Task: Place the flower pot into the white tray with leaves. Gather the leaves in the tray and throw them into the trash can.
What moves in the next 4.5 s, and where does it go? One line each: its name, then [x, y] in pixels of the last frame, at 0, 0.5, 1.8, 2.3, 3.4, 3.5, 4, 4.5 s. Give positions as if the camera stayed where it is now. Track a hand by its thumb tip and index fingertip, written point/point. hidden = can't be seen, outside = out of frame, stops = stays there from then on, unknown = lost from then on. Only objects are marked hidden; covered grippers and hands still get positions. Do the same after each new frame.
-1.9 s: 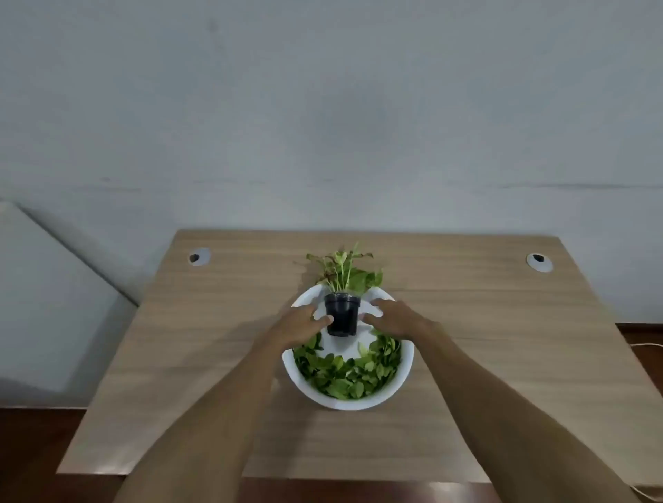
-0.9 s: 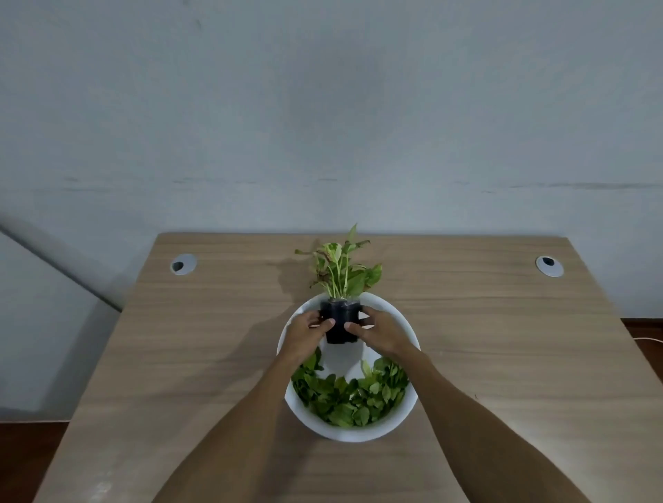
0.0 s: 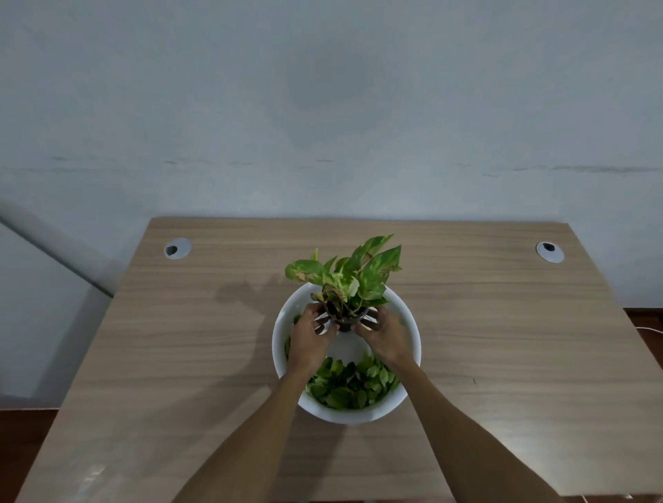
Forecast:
small potted plant in black pot: [346, 301] [346, 307] [345, 316] stops
large bunch of green leaves: [350, 385] [350, 385] [348, 385] [343, 388] [349, 392] [347, 393] [339, 397] [337, 395]
left hand: [337, 322]/[331, 307] [334, 327]/[331, 310] [319, 390]/[321, 378] [308, 372]/[314, 346] [313, 363]/[308, 362] [312, 368]/[309, 368] [307, 379]/[319, 348] [301, 388]/[309, 380]
right hand: [353, 325]/[356, 305] [354, 329]/[355, 319] [368, 386]/[375, 396] [367, 363]/[367, 345] [380, 361]/[386, 364] [377, 366]/[386, 373] [354, 373]/[348, 362] [362, 385]/[356, 371]

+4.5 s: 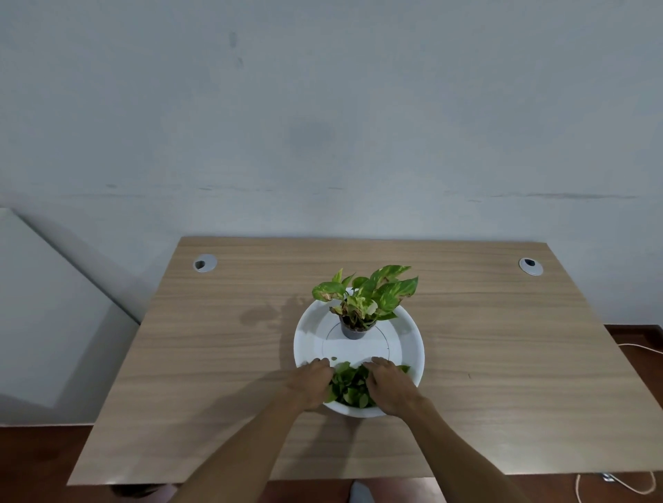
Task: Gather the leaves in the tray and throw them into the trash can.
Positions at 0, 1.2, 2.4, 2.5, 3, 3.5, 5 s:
left hand: [319, 379]/[325, 374] [314, 361]/[324, 349] [333, 360]/[333, 358] [331, 365]/[330, 366] [355, 397]/[347, 369] [347, 403]/[349, 372] [350, 393]/[347, 393]
right hand: [372, 375]/[366, 365] [341, 391]/[355, 365] [386, 357]/[382, 350] [385, 361]/[380, 356] [361, 393]/[367, 371] [364, 405]/[363, 375] [360, 394]/[363, 393]

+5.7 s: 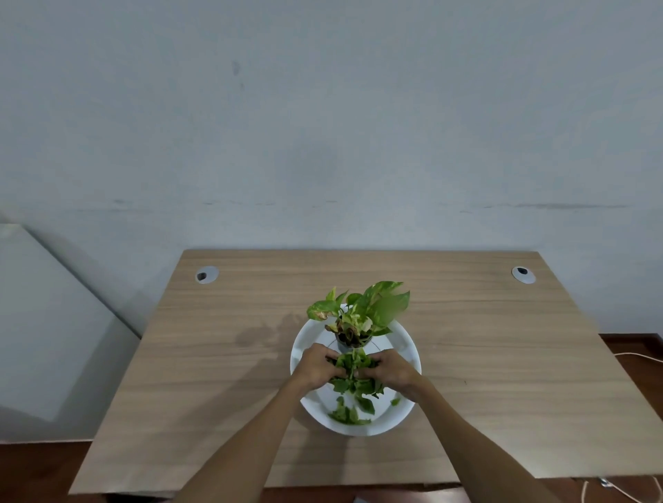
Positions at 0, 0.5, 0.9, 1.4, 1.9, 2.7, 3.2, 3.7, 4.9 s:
large bunch of green leaves: [354, 373] [354, 380] [355, 376] [350, 381] [310, 374] [101, 401] [25, 428] [82, 458] [115, 472]
single green leaf: hidden hidden hidden hidden hidden [164, 415] [151, 430] [136, 445] [136, 445]
left hand: [345, 375]/[344, 371] [344, 382]/[346, 373] [346, 378]/[347, 371] [343, 385]/[337, 386] [303, 377]/[305, 365] [104, 401]/[105, 392] [27, 430]/[30, 421] [67, 461]/[70, 458] [105, 461]/[112, 463]
right hand: [356, 377]/[356, 374] [356, 383]/[356, 381] [356, 379]/[357, 377] [351, 384]/[350, 384] [312, 374]/[310, 374] [113, 403]/[112, 398] [25, 432]/[26, 425] [82, 455]/[78, 458] [106, 470]/[123, 458]

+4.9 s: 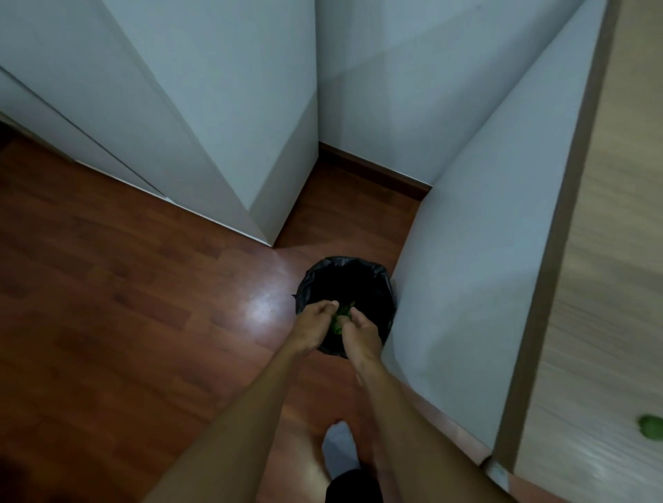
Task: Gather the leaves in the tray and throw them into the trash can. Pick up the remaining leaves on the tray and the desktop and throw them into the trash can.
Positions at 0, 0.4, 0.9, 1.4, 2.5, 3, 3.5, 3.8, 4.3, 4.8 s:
large bunch of green leaves: [341, 319] [366, 361] outside hidden hidden hidden hidden hidden hidden hidden
left hand: [337, 305]/[346, 312] [325, 294]/[339, 304] [637, 224]/[581, 251] unknown
right hand: [341, 317]/[350, 306] [327, 295]/[336, 287] outside/[616, 243] unknown

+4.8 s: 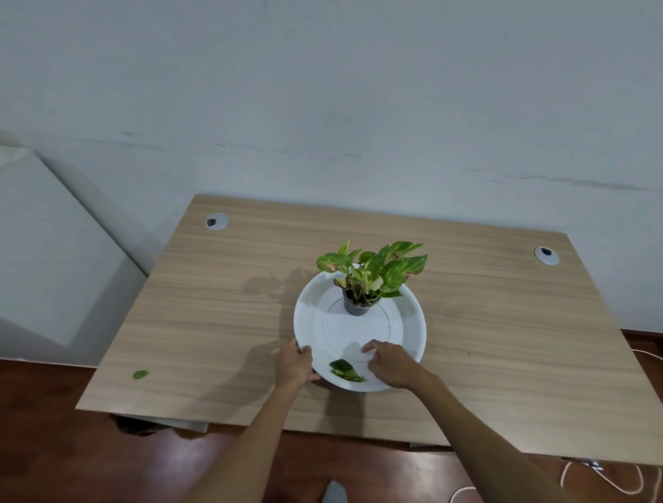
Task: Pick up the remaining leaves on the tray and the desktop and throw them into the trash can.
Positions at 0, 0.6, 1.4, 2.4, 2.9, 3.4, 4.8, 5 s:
small bunch of green leaves: [346, 370] [339, 369] [326, 329] [309, 339] [309, 352] [309, 352] [304, 352] [303, 353]
left hand: [308, 350]/[314, 343] [307, 349]/[311, 341] [288, 314]/[307, 309] [308, 322]/[323, 312] [309, 333]/[328, 325] [306, 334]/[324, 323] [300, 336]/[321, 325] [300, 335]/[320, 325]
right hand: [373, 361]/[364, 354] [347, 368]/[334, 368] [326, 326]/[318, 326] [335, 320]/[311, 313] [357, 367]/[338, 365] [354, 370]/[353, 375] [359, 376]/[341, 364] [358, 372]/[341, 372]

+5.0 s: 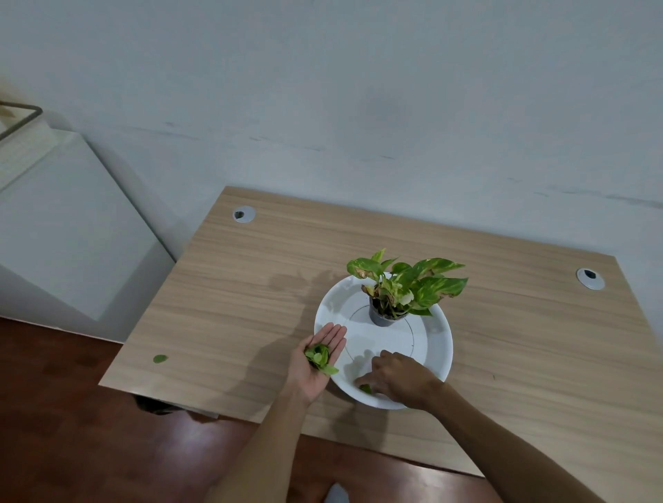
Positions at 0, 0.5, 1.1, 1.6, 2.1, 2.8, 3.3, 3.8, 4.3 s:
small bunch of green leaves: [319, 357] [318, 357] [320, 354] [321, 356] [319, 359] [316, 357] [300, 351] [212, 369] [108, 388]
left hand: [317, 338]/[338, 330] [316, 340]/[336, 331] [316, 338]/[335, 330] [319, 335]/[340, 327] [316, 340]/[337, 332] [312, 340]/[332, 331] [292, 333]/[312, 324] [205, 352]/[225, 338] [101, 371]/[123, 353]
right hand: [374, 383]/[356, 381] [362, 373]/[358, 374] [331, 345]/[317, 340] [339, 347]/[321, 338] [370, 385]/[351, 378] [340, 348]/[337, 347] [311, 335]/[296, 324] [240, 335]/[232, 327] [149, 362]/[147, 361]

